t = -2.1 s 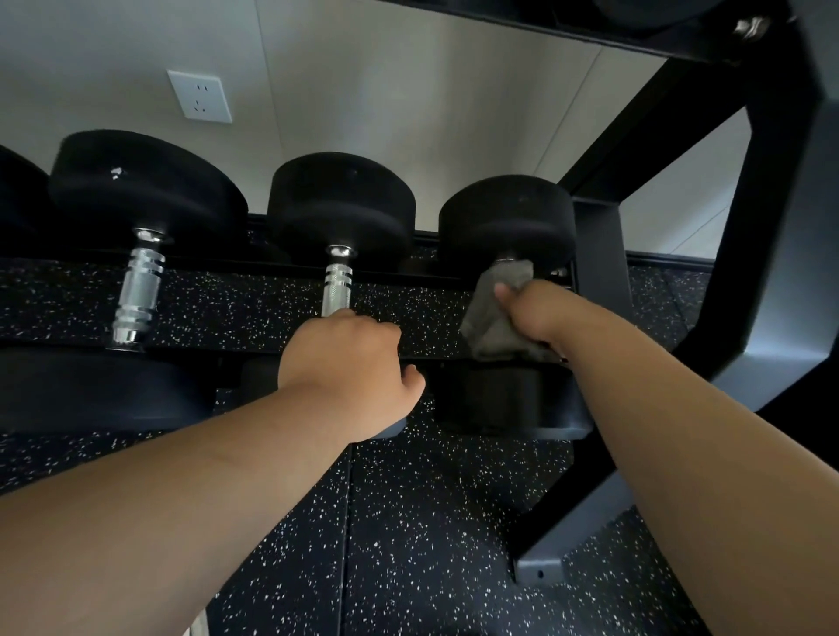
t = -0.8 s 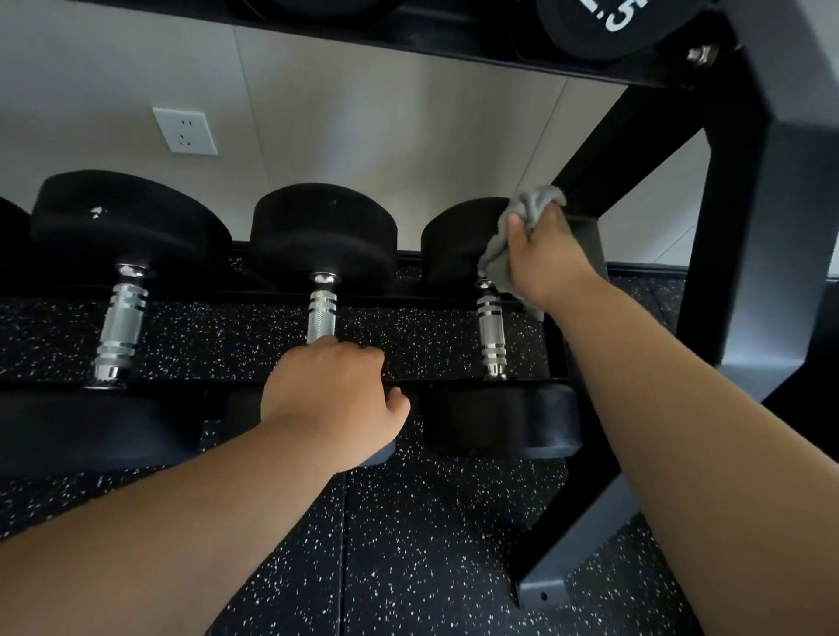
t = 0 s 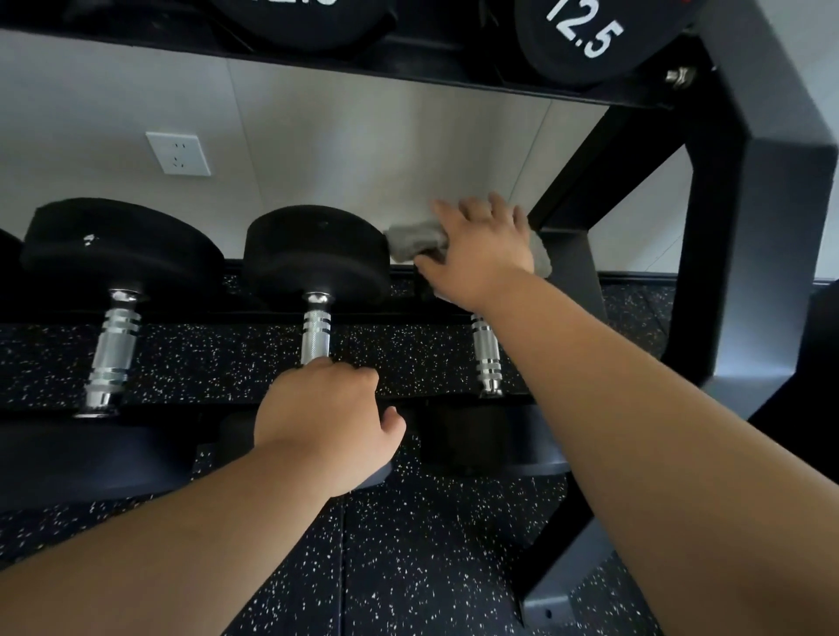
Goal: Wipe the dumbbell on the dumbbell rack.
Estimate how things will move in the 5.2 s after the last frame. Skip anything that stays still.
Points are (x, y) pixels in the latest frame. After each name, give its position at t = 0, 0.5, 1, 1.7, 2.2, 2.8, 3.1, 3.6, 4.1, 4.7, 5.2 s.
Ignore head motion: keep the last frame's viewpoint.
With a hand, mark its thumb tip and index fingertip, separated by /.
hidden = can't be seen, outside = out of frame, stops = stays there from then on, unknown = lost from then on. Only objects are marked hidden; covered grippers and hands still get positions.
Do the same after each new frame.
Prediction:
gray cleaning cloth: (459, 247) (490, 243) (453, 255) (495, 261) (475, 254) (461, 277) (365, 381) (280, 444) (283, 437) (276, 443) (265, 438)
left hand: (399, 397)/(363, 401) (396, 397)/(362, 400) (402, 396)/(366, 401) (404, 397)/(364, 405) (401, 395)/(363, 401) (405, 392)/(369, 394) (272, 384)/(278, 375) (132, 416)/(134, 396) (143, 413)/(135, 402) (142, 414)/(133, 406) (136, 415)/(134, 407)
right hand: (420, 258)/(435, 212) (484, 226)/(492, 204) (432, 273)/(430, 236) (503, 234)/(523, 212) (467, 236)/(478, 212) (414, 282)/(407, 266) (388, 342)/(377, 360) (160, 486)/(211, 425) (222, 453)/(260, 406) (223, 478)/(260, 406) (234, 499)/(273, 423)

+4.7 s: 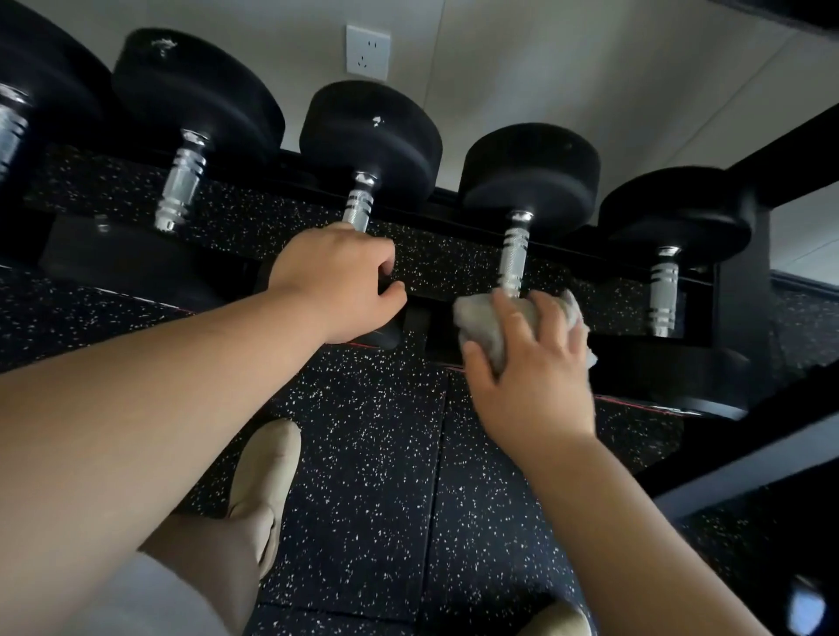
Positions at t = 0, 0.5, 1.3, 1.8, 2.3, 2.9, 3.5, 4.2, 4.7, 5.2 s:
gray cleaning cloth: (516, 328) (503, 322) (557, 340) (565, 334) (556, 310) (529, 295) (520, 279) (515, 274) (502, 267) (505, 257)
right hand: (474, 344)/(498, 296) (474, 363)/(507, 313) (548, 341)/(565, 323) (572, 315)/(583, 311) (566, 296)/(548, 327) (492, 288)/(508, 298) (488, 280)/(511, 299) (485, 260)/(502, 258) (487, 299)/(498, 257) (492, 263)/(493, 261)

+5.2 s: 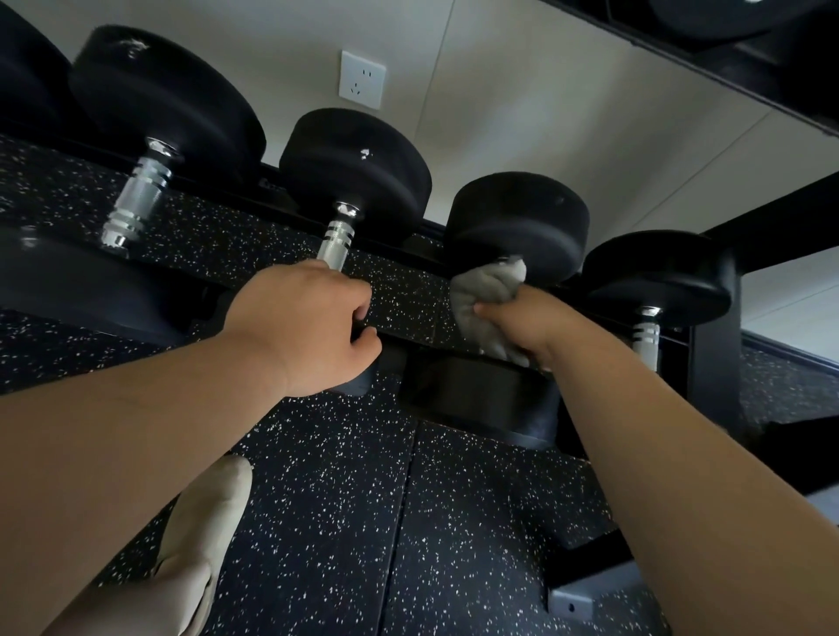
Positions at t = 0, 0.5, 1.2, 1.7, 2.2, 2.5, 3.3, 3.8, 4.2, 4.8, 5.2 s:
gray cleaning cloth: (489, 304) (486, 303) (555, 188) (559, 213) (504, 204) (494, 220) (566, 243) (495, 223) (391, 301) (284, 317) (260, 330)
left hand: (375, 327)/(358, 323) (373, 329)/(355, 324) (377, 328)/(357, 326) (376, 330)/(355, 326) (378, 324)/(358, 318) (379, 319)/(356, 319) (377, 323)/(352, 319) (377, 320)/(356, 318) (364, 321)/(339, 310) (169, 283)/(168, 254) (168, 278)/(162, 257)
right hand: (475, 309)/(477, 306) (482, 293)/(487, 306) (545, 187)/(565, 191) (564, 203)/(588, 201) (524, 193)/(549, 156) (462, 219)/(477, 170) (578, 247)/(585, 259) (486, 215)/(504, 185) (428, 260)/(398, 294) (263, 345)/(302, 293) (210, 357)/(225, 307)

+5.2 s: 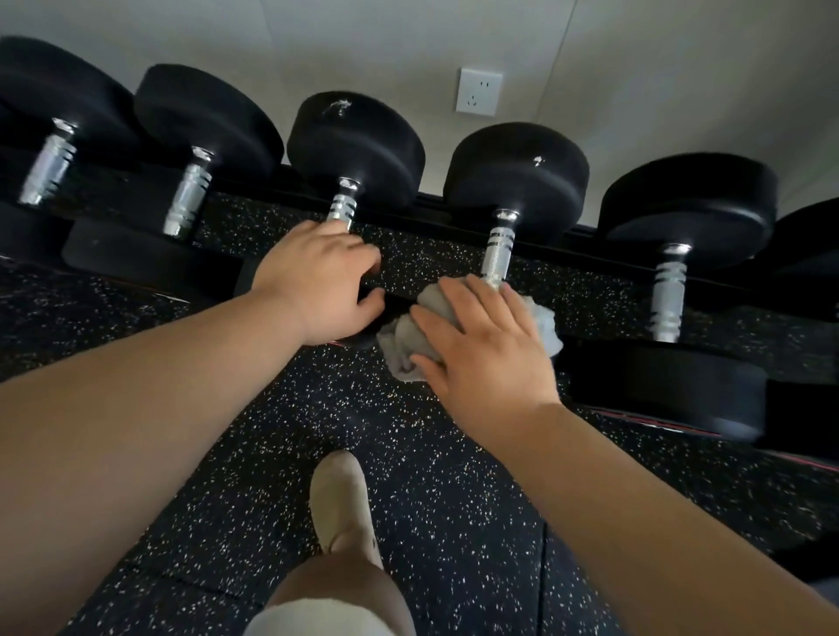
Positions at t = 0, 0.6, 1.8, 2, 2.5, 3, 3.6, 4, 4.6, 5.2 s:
gray cleaning cloth: (459, 330) (470, 315) (482, 326) (460, 327) (505, 360) (523, 355) (472, 300) (510, 272) (497, 274) (500, 255)
right hand: (423, 355)/(426, 312) (395, 337)/(415, 307) (481, 351)/(510, 294) (408, 343)/(437, 287) (527, 403)/(562, 346) (542, 376)/(567, 331) (467, 279)/(471, 298) (523, 227)/(521, 260) (475, 262)/(496, 278) (485, 222)/(490, 241)

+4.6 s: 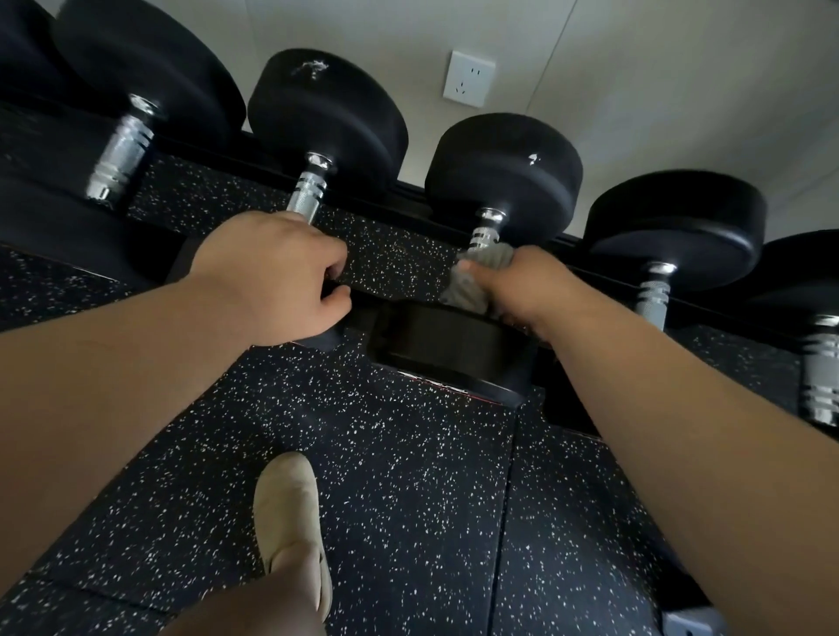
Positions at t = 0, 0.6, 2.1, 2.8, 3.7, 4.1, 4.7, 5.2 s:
gray cleaning cloth: (477, 278) (482, 258) (580, 183) (527, 162) (519, 191) (509, 182) (509, 176) (489, 183)
left hand: (350, 288)/(332, 283) (351, 287)/(333, 282) (351, 280)/(328, 279) (354, 274)/(312, 274) (349, 275)/(314, 275) (348, 275)/(312, 277) (351, 271)/(316, 273) (356, 269)/(319, 270)
right hand: (455, 263)/(476, 282) (470, 220)/(472, 241) (640, 109)/(591, 156) (514, 136)/(567, 113) (529, 157)/(580, 148) (500, 145)/(573, 140) (490, 140)/(563, 111) (475, 192)/(514, 97)

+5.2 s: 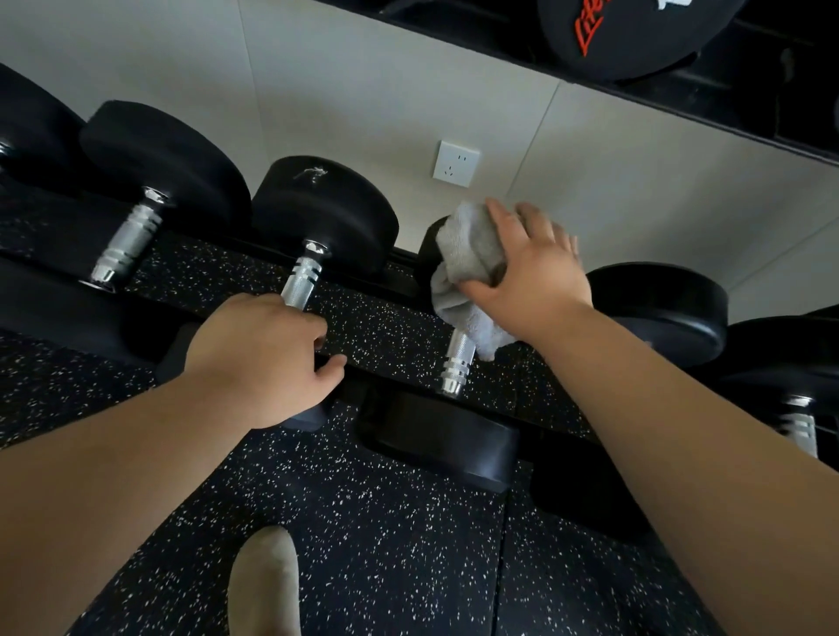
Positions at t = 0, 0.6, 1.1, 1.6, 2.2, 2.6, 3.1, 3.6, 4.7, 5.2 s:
gray cleaning cloth: (472, 273) (454, 274) (464, 273) (482, 274) (491, 282) (498, 268) (472, 238) (360, 209) (303, 161) (322, 185)
left hand: (345, 354)/(310, 351) (345, 353)/(310, 351) (343, 352)/(310, 351) (345, 353)/(314, 349) (348, 356)/(315, 351) (339, 362)/(308, 363) (343, 356)/(305, 358) (295, 305)/(289, 305) (227, 143)/(210, 146) (224, 136)/(216, 145)
right hand: (460, 281)/(493, 199) (439, 298)/(431, 224) (434, 267)/(436, 228) (423, 278)/(424, 229) (505, 224)/(550, 212) (497, 269)/(567, 254) (477, 239)/(486, 212) (397, 163)/(382, 195) (287, 143)/(336, 149) (257, 193)/(313, 158)

